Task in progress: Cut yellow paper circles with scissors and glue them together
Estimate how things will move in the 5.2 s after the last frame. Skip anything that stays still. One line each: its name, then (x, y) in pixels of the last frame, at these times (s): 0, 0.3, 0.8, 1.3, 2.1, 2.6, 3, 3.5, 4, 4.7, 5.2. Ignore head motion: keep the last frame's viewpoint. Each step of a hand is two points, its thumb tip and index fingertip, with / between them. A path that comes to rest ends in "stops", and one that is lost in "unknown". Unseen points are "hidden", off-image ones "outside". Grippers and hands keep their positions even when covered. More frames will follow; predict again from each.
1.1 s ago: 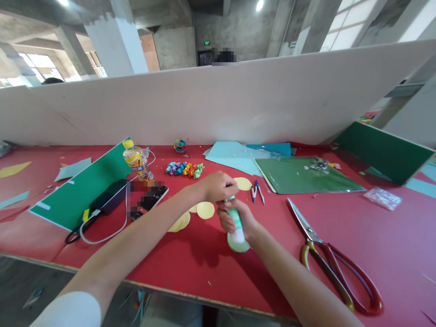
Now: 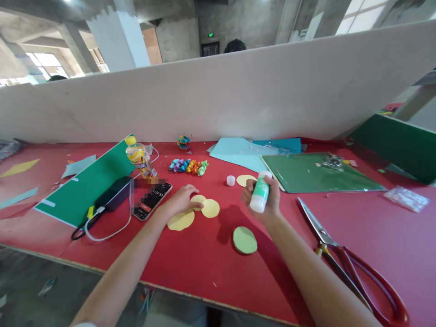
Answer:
green and white glue stick: (260, 193) (245, 195) (233, 198) (238, 193) (235, 198) (235, 199) (235, 200) (236, 201) (235, 201) (235, 195) (209, 207)
yellow paper circle: (211, 208) (211, 208) (211, 208) (206, 214) (211, 200) (213, 200) (213, 200) (213, 199) (213, 204) (213, 216) (206, 216)
yellow paper circle: (198, 202) (190, 198) (185, 204) (182, 203) (182, 203) (182, 203) (182, 203) (182, 203) (182, 203) (182, 203) hidden
left hand: (204, 203)/(200, 193) (193, 202)/(191, 189) (189, 197)/(191, 196) (206, 215)/(206, 208) (207, 198)/(205, 194) (211, 201)/(210, 193) (211, 200)/(210, 193) (210, 200)/(210, 192) (210, 202)/(209, 193) (221, 220)/(217, 195) (196, 196)/(195, 186)
right hand: (266, 174)/(255, 190) (248, 178)/(241, 191) (227, 190)/(230, 196) (233, 187)/(236, 195) (217, 200)/(223, 195) (217, 197)/(225, 195) (217, 200)/(224, 194) (219, 200)/(222, 191) (217, 200)/(221, 194) (222, 189)/(227, 190) (198, 205)/(207, 213)

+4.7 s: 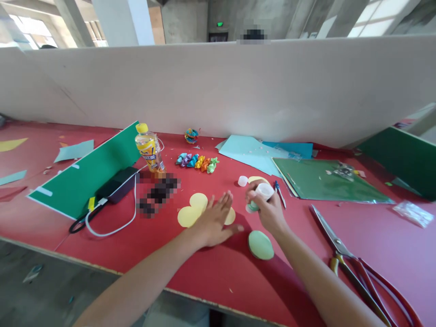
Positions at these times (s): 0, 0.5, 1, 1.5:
green and white glue stick: (260, 197) (226, 207) (227, 199) (220, 207)
left hand: (237, 221)/(232, 194) (206, 193)/(205, 183) stops
right hand: (245, 189)/(249, 190) (214, 204)/(223, 213) (217, 195)/(224, 203) (211, 206)/(218, 213)

